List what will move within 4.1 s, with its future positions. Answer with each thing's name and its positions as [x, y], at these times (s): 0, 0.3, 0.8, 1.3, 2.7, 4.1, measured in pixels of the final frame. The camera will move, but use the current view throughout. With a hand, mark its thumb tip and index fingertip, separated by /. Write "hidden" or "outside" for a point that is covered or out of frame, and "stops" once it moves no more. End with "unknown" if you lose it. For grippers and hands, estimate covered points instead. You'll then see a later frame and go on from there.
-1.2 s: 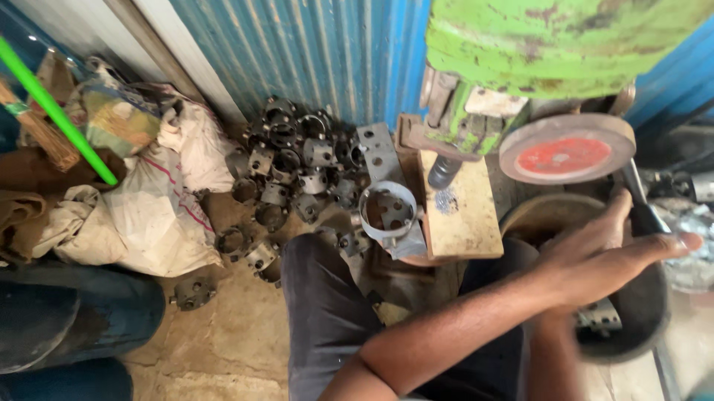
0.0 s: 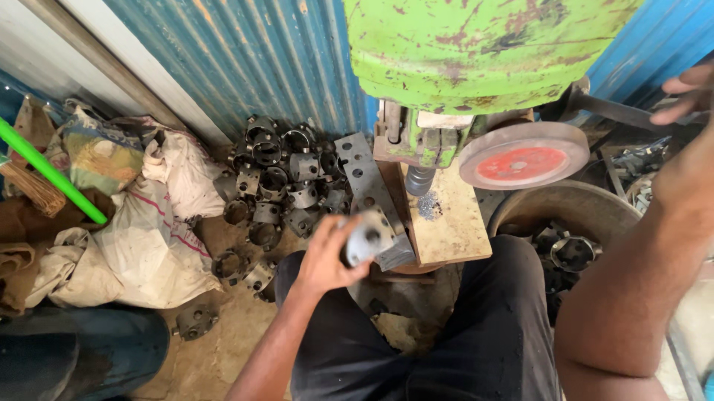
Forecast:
metal ring collar with holes: [366, 239] [371, 217] [385, 204] stops
drill press feed lever with black grips: [608, 109] [607, 110] [584, 120] [583, 123] [581, 110] [577, 96]
left hand: [369, 254]/[359, 218] [364, 188]/[360, 185] [399, 232]/[385, 178] [398, 228]/[384, 179] [398, 228]/[386, 178] [394, 230]/[380, 177]
right hand: outside/[678, 100] [713, 101]/[668, 104] [614, 154]/[623, 128] [616, 181]/[599, 141] [576, 171]/[563, 110] [556, 169]/[541, 140]

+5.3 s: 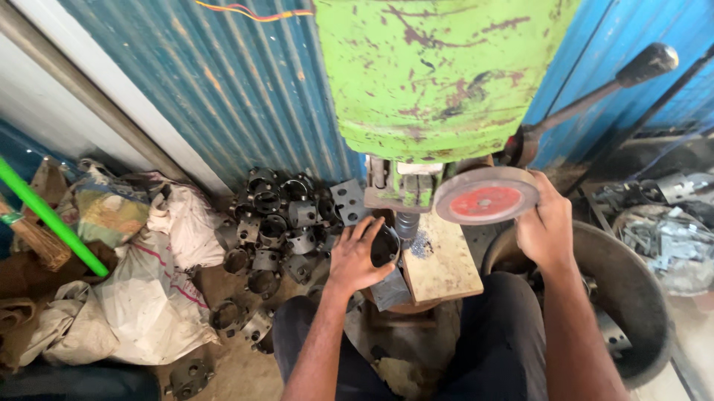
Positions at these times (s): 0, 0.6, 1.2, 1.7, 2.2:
drill press feed lever with black grips: [530, 136] [529, 139] [533, 146] [534, 148] [535, 152]
left hand: [389, 267]/[380, 218] [389, 267]/[381, 218] [393, 264]/[374, 215] [398, 264]/[366, 214] [392, 268]/[377, 219]
right hand: [526, 198]/[514, 174] [521, 192]/[506, 181] [551, 191]/[543, 185] [552, 200]/[532, 179] [548, 202]/[528, 191]

